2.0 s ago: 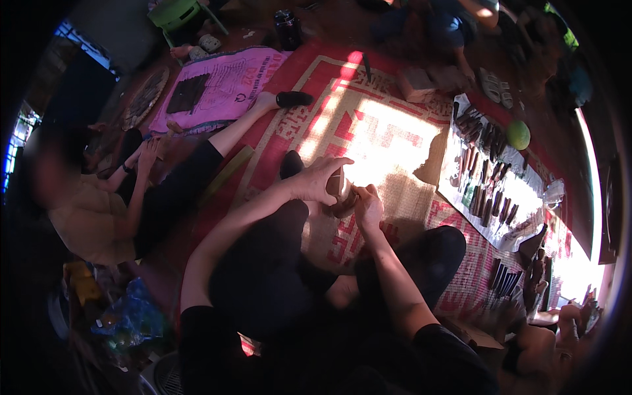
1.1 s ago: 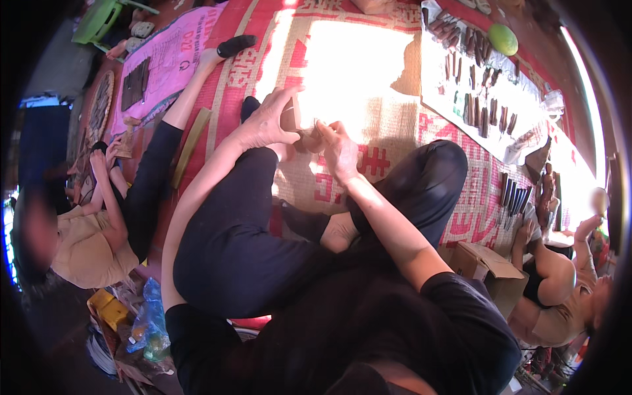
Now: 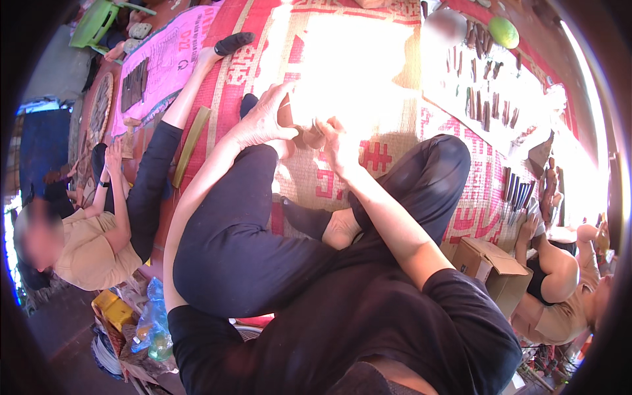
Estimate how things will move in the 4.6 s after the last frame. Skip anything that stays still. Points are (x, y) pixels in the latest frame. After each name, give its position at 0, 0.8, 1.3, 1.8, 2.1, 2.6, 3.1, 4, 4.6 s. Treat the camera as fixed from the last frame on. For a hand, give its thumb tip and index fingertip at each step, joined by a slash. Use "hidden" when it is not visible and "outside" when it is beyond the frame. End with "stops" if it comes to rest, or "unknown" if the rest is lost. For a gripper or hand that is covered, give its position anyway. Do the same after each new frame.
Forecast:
carved wooden piece: (300, 125) (310, 124) (305, 122) (306, 122) (309, 120) (311, 120) (309, 120) (307, 120) (313, 123)
folded strip of sandpaper: (317, 125) (327, 117) (317, 113) (319, 116) (322, 109) (320, 108) (321, 110) (319, 110) (334, 124)
left hand: (292, 132)/(297, 81) (298, 130)/(305, 82) (297, 132)/(304, 85) (297, 132)/(303, 85) (298, 131)/(305, 83) (299, 132)/(306, 84) (299, 131)/(306, 85) (298, 132)/(306, 85) (300, 137)/(313, 83)
right hand: (324, 125)/(315, 118) (328, 114)/(323, 112) (324, 118)/(317, 113) (325, 121)/(319, 116) (326, 112)/(322, 109) (322, 107)/(320, 107) (324, 110)/(318, 107) (324, 108)/(317, 105) (340, 122)/(340, 127)

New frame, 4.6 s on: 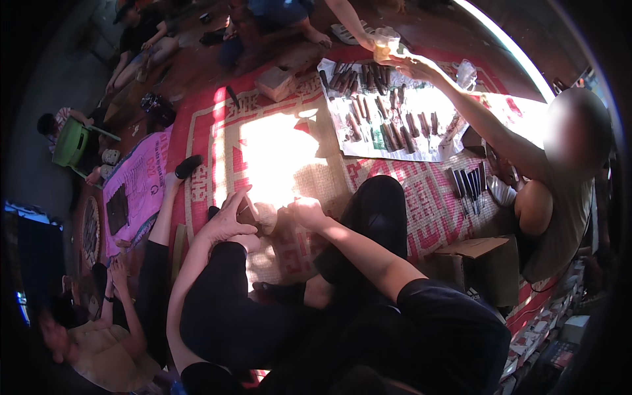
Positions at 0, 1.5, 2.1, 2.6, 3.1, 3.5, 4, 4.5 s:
carved wooden piece: (264, 216) (299, 195) (302, 194) (315, 192) (311, 195) (306, 197) (267, 196) (272, 190)
folded strip of sandpaper: (284, 211) (313, 203) (338, 175) (356, 173) (353, 183) (345, 187) (286, 172) (299, 167)
left hand: (254, 230)/(250, 184) (185, 300)/(180, 235) (292, 225)/(281, 193) (313, 206)/(284, 190) (299, 206)/(289, 197) (280, 208)/(279, 202) (267, 209)/(247, 197) (290, 199)/(266, 175)
right hand: (288, 208)/(291, 211) (315, 204)/(311, 199) (340, 170)/(344, 164) (352, 175)/(353, 169) (349, 175)/(350, 171) (340, 179)/(341, 177) (287, 179)/(286, 172) (297, 172)/(297, 170)

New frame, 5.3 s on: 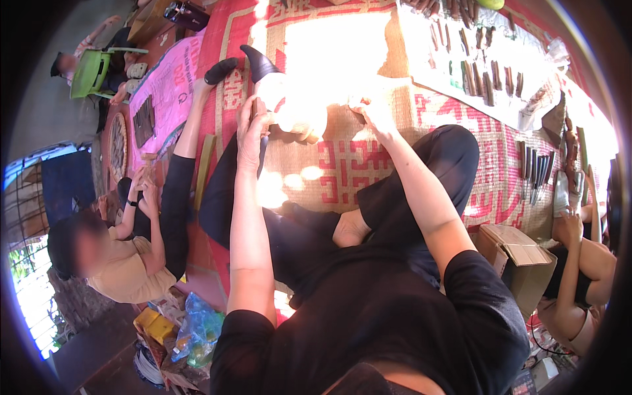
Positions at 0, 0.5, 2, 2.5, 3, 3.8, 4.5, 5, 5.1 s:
carved wooden piece: (299, 118) (297, 123) (296, 147) (309, 146) (319, 136) (315, 132) (289, 149) (295, 150) (296, 151)
folded strip of sandpaper: (358, 111) (357, 114) (358, 118) (357, 119) (340, 135) (341, 152) (303, 128) (309, 129) (308, 127)
left hand: (264, 114)/(256, 96) (267, 129)/(261, 106) (281, 161)/(263, 140) (294, 157)/(277, 133) (322, 132)/(306, 117) (317, 138)/(303, 129) (265, 144)/(262, 139) (285, 146)/(276, 140) (284, 147)/(274, 140)
right hand: (352, 107)/(354, 105) (352, 107)/(354, 109) (357, 114)/(354, 109) (354, 109)/(351, 108) (340, 126)/(339, 124) (346, 146)/(338, 134) (306, 125)/(304, 125) (315, 124)/(310, 121) (313, 125)/(308, 122)

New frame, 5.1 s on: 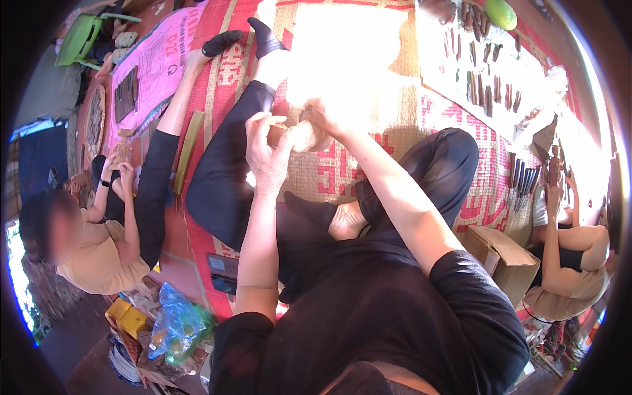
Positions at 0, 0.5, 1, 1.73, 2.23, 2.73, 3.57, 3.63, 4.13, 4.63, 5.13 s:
carved wooden piece: (302, 135) (307, 137) (303, 127) (315, 121) (309, 122) (303, 129) (301, 125) (302, 127) (298, 126) stops
folded strip of sandpaper: (310, 112) (313, 110) (327, 113) (335, 109) (329, 108) (324, 111) (330, 105) hidden hidden hidden hidden
left hand: (291, 129)/(281, 121) (299, 137)/(289, 127) (320, 135)/(306, 125) (334, 138)/(321, 128) (329, 138)/(316, 129) (317, 132)/(301, 127) (307, 130)/(291, 124) (300, 128)/(285, 123) (293, 126)/(279, 122) stops
right hand: (316, 110)/(311, 107) (315, 108)/(312, 107) (330, 112)/(327, 110) (329, 108)/(329, 109) (325, 109)/(328, 111) (326, 111)/(324, 108) (322, 109)/(327, 108) (323, 117)/(325, 112) (323, 122)/(318, 114) (325, 118)/(321, 112) (329, 116)/(328, 113)

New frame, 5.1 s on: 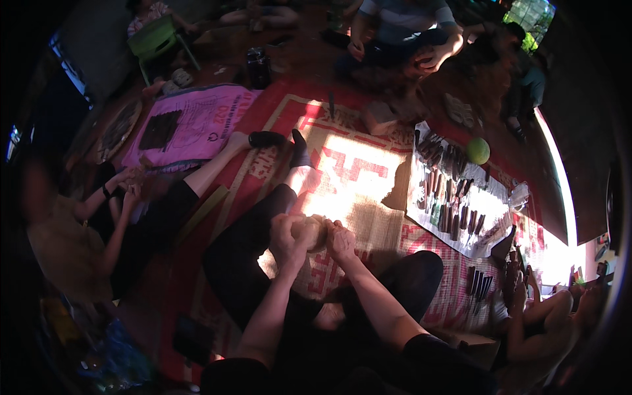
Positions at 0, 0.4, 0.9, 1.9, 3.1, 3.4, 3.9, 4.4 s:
left hand: (311, 228)/(301, 221) (306, 225)/(295, 219) (306, 225)/(296, 219) (324, 232)/(312, 218) (315, 226)/(306, 213) (313, 226)/(304, 214) (312, 226)/(303, 214) (307, 223)/(297, 210)
right hand: (329, 231)/(328, 228) (329, 232)/(327, 230) (329, 227)/(328, 223) (329, 228)/(327, 221) (320, 226)/(322, 226) stops

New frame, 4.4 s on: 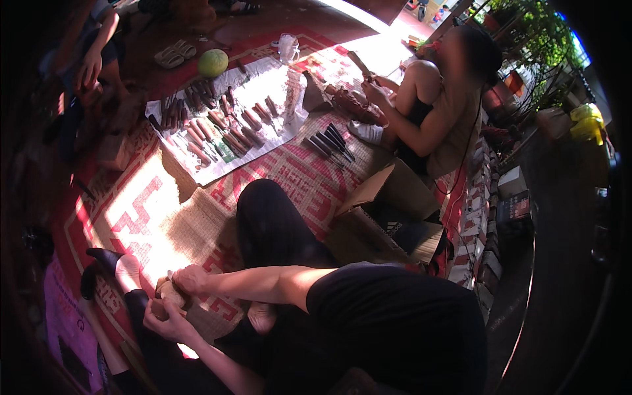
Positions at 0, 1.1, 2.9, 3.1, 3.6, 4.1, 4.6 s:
left hand: (161, 300)/(148, 302) (169, 297)/(155, 296) (162, 300)/(150, 301) (164, 298)/(151, 299) (154, 306)/(144, 307) (148, 299)/(142, 301) (149, 298)/(136, 295)

